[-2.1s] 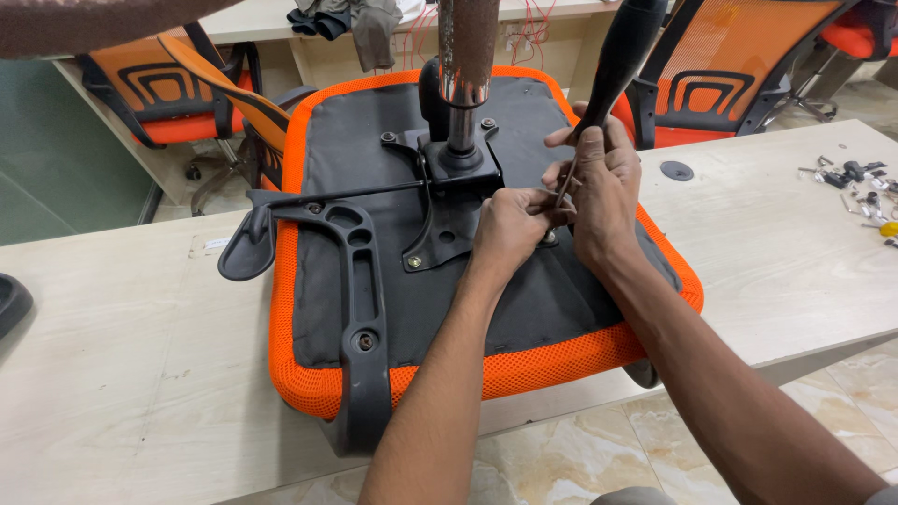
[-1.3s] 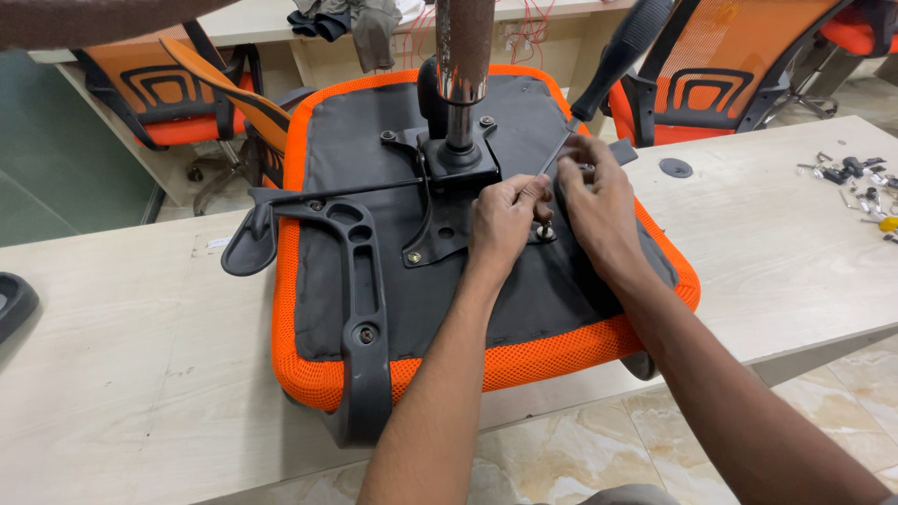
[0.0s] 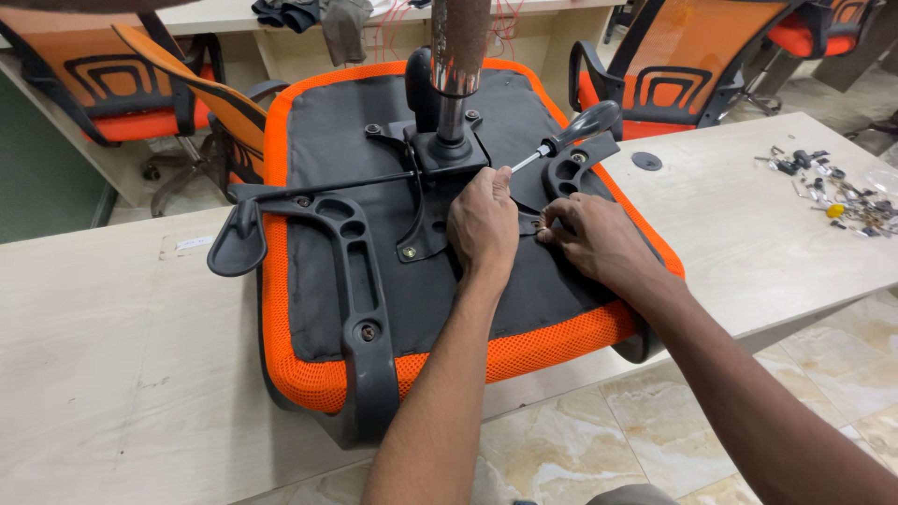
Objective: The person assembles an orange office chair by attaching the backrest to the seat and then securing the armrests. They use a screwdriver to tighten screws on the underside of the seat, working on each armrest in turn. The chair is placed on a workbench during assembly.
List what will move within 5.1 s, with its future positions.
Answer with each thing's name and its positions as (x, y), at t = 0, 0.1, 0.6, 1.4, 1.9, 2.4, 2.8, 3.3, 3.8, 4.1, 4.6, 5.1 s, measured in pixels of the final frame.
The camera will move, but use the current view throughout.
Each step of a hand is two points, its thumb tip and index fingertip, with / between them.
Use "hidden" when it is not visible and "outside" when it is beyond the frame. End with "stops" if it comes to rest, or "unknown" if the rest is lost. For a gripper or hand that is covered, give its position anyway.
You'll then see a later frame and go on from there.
black-handled screwdriver: (561, 139) (563, 140) (660, 156) (784, 250) (719, 247) (715, 252) (708, 251) (785, 224) (783, 389) (703, 322) (485, 132) (429, 132)
small metal screw: hidden hidden hidden hidden (743, 254) (733, 237) (718, 245) (712, 254) stops
small metal washer: (543, 231) hidden hidden hidden hidden (704, 256) stops
left hand: (506, 165)/(500, 198) (507, 166)/(500, 197) (589, 192)/(582, 219) (740, 275)/(734, 293) (693, 275)/(690, 293) (704, 287)/(703, 303) (701, 292)/(711, 307) (770, 295)/(769, 305) (780, 479)/(765, 467) (654, 454)/(635, 433) (384, 251)/(386, 252) (378, 232)/(382, 229)
right hand: (542, 231)/(548, 223) (549, 217)/(557, 217) (682, 194)/(682, 202) (758, 297)/(763, 301) (757, 254)/(752, 255) (754, 239)/(742, 231) (749, 252)/(732, 236) (804, 217)/(778, 225) (835, 430)/(783, 431) (709, 357)/(663, 325) (477, 145)/(456, 132) (422, 148)/(409, 143)

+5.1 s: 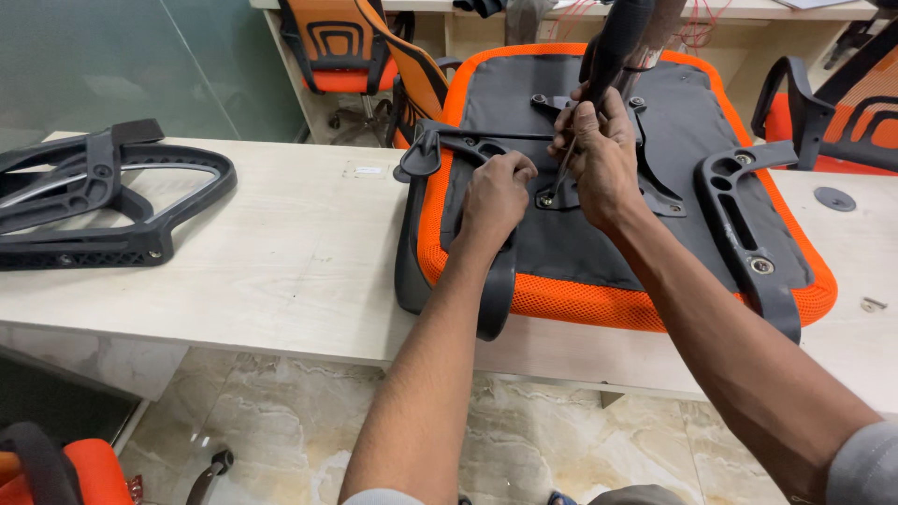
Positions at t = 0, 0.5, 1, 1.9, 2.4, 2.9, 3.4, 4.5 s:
black-handled screwdriver: (596, 87) (581, 86) (579, 85) (584, 78) (580, 70) (574, 70) (550, 77) (577, 74)
left hand: (528, 168)/(530, 168) (523, 162)/(528, 166) (534, 172)/(541, 165) (555, 176)/(554, 171) (552, 175)/(553, 168) (552, 174)/(554, 173) (560, 183)/(554, 181) (559, 179)/(558, 174)
right hand: (587, 98)/(577, 96) (573, 94)/(564, 93) (571, 96)/(562, 94) (576, 68)/(562, 79) (598, 37)/(579, 96) (557, 40)/(557, 70) (513, 56)/(549, 83) (568, 58)/(565, 69)

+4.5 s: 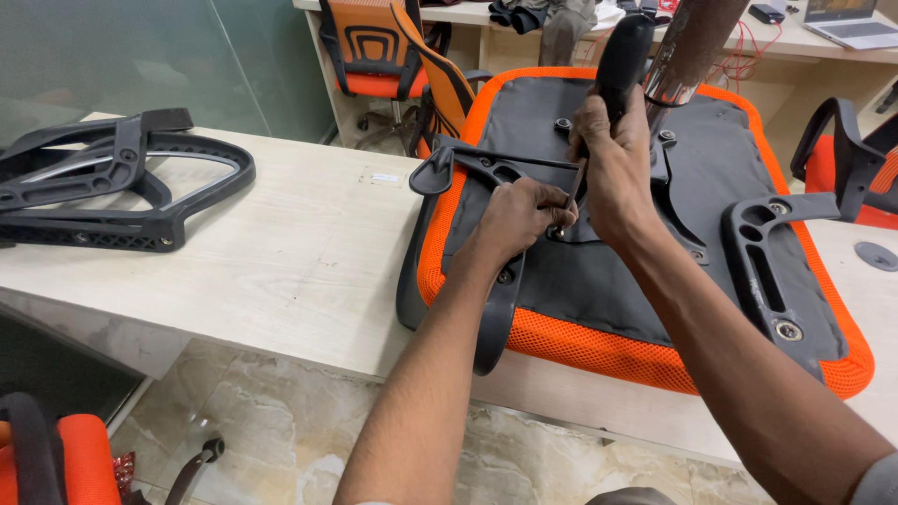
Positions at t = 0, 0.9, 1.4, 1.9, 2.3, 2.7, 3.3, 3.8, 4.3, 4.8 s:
black-handled screwdriver: (603, 112) (578, 121) (582, 120) (580, 118) (577, 118) (585, 116) (577, 117) (581, 116) (584, 116) (572, 121)
right hand: (594, 97)/(591, 106) (586, 110)/(566, 110) (583, 124)/(563, 126) (565, 140)/(563, 130) (570, 138)/(566, 127) (583, 134)/(574, 119) (570, 138)/(568, 125) (586, 126)/(565, 125) (584, 133)/(580, 121) (581, 127)/(563, 132)

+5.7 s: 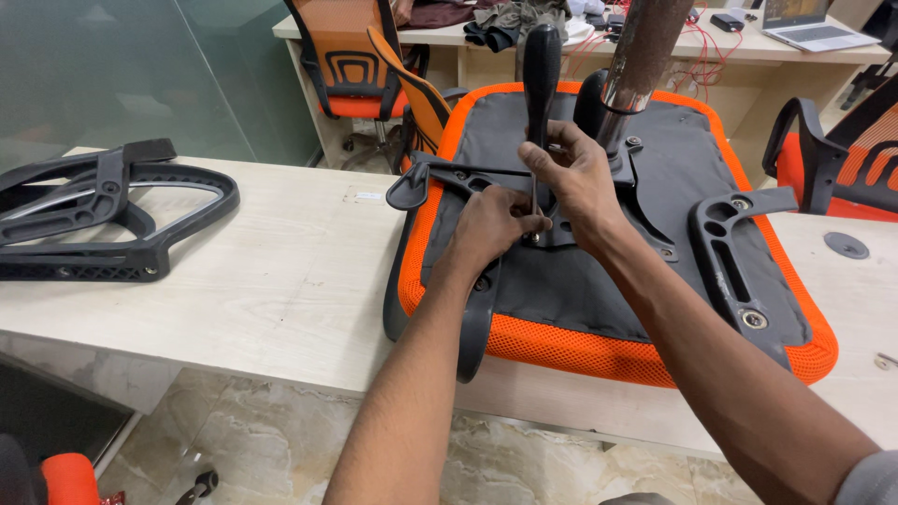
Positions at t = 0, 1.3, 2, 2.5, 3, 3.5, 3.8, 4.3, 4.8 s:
black-handled screwdriver: (537, 126) (541, 127) (530, 131) (504, 115) (533, 140) stops
left hand: (553, 227)/(538, 220) (551, 226)/(541, 219) (555, 225)/(540, 215) (501, 155)/(491, 168) (509, 172)/(498, 194) stops
right hand: (531, 145)/(532, 134) (535, 141)/(533, 126) (538, 138)/(527, 135) (531, 202)/(534, 197) (532, 236)/(524, 227) (543, 239)/(520, 226) (533, 238)/(532, 228) (538, 237)/(524, 226) (529, 234)/(540, 218)

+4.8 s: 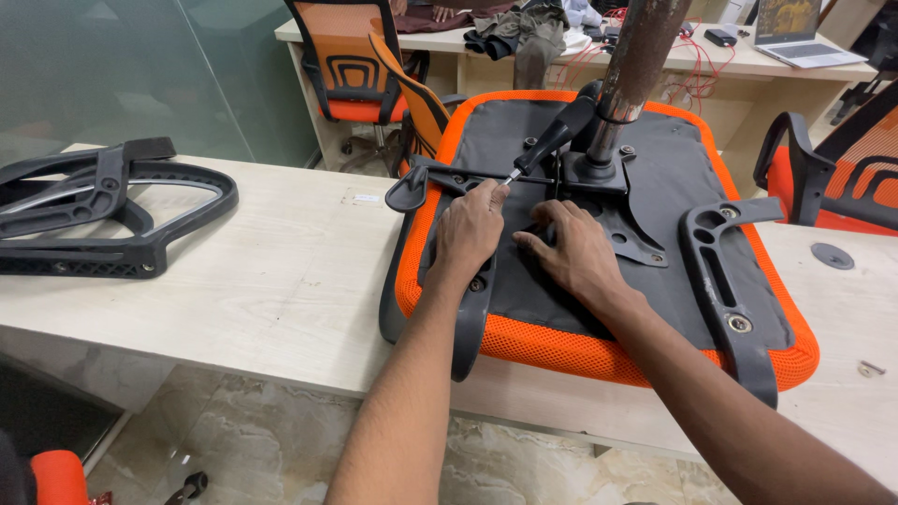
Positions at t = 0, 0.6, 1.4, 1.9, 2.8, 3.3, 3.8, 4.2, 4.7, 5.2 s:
small metal screw: hidden (525, 241) (525, 241) hidden hidden hidden (527, 243) (524, 245) (546, 270) hidden
right hand: (526, 241)/(537, 226) (540, 240)/(521, 230) (532, 239)/(527, 228) (525, 246)/(534, 237) (528, 242)/(533, 229) (529, 244)/(529, 235) (539, 243)/(525, 233) (540, 242)/(532, 233) (551, 270)/(547, 262) (626, 225)/(619, 220)

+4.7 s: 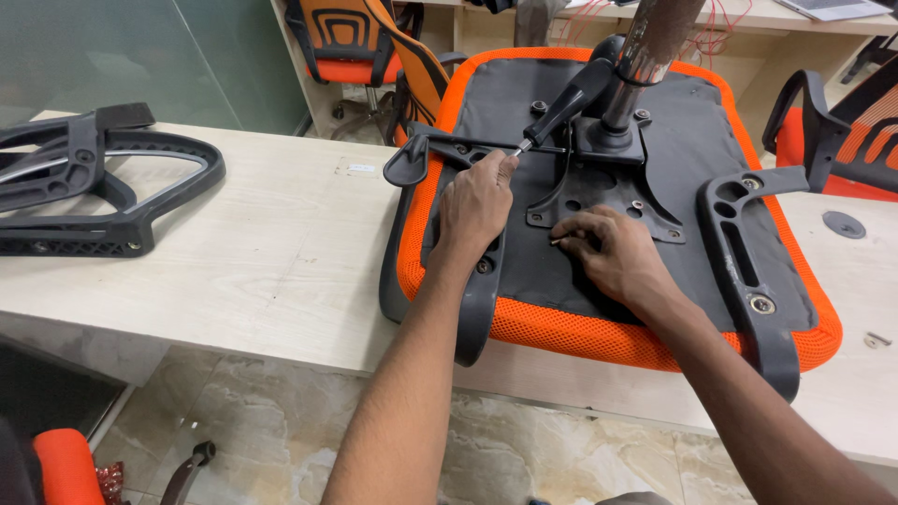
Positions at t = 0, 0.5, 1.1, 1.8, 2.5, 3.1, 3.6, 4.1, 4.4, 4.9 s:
black-handled screwdriver: (542, 126) (544, 126) (548, 122) (555, 129) (627, 203) outside outside (841, 338) stops
small metal screw: (556, 243) hidden hidden hidden (632, 277) hidden hidden hidden hidden (881, 326)
small metal washer: (637, 205) (636, 203) (634, 202) hidden hidden hidden hidden hidden hidden (869, 324)
left hand: (515, 157)/(505, 182) (515, 157)/(503, 186) (517, 154)/(506, 185) (521, 163)/(507, 188) (594, 253)/(571, 273) outside/(846, 421) (892, 396)/(866, 398) (842, 375)/(826, 381) stops
right hand: (560, 243)/(557, 234) (642, 193)/(634, 189) (657, 203)/(644, 203) (656, 178)/(659, 189) (633, 252)/(627, 258) (878, 322)/(874, 325) (858, 352)/(840, 348) (892, 354)/(878, 320) (884, 351)/(874, 318) (879, 332)/(870, 299)

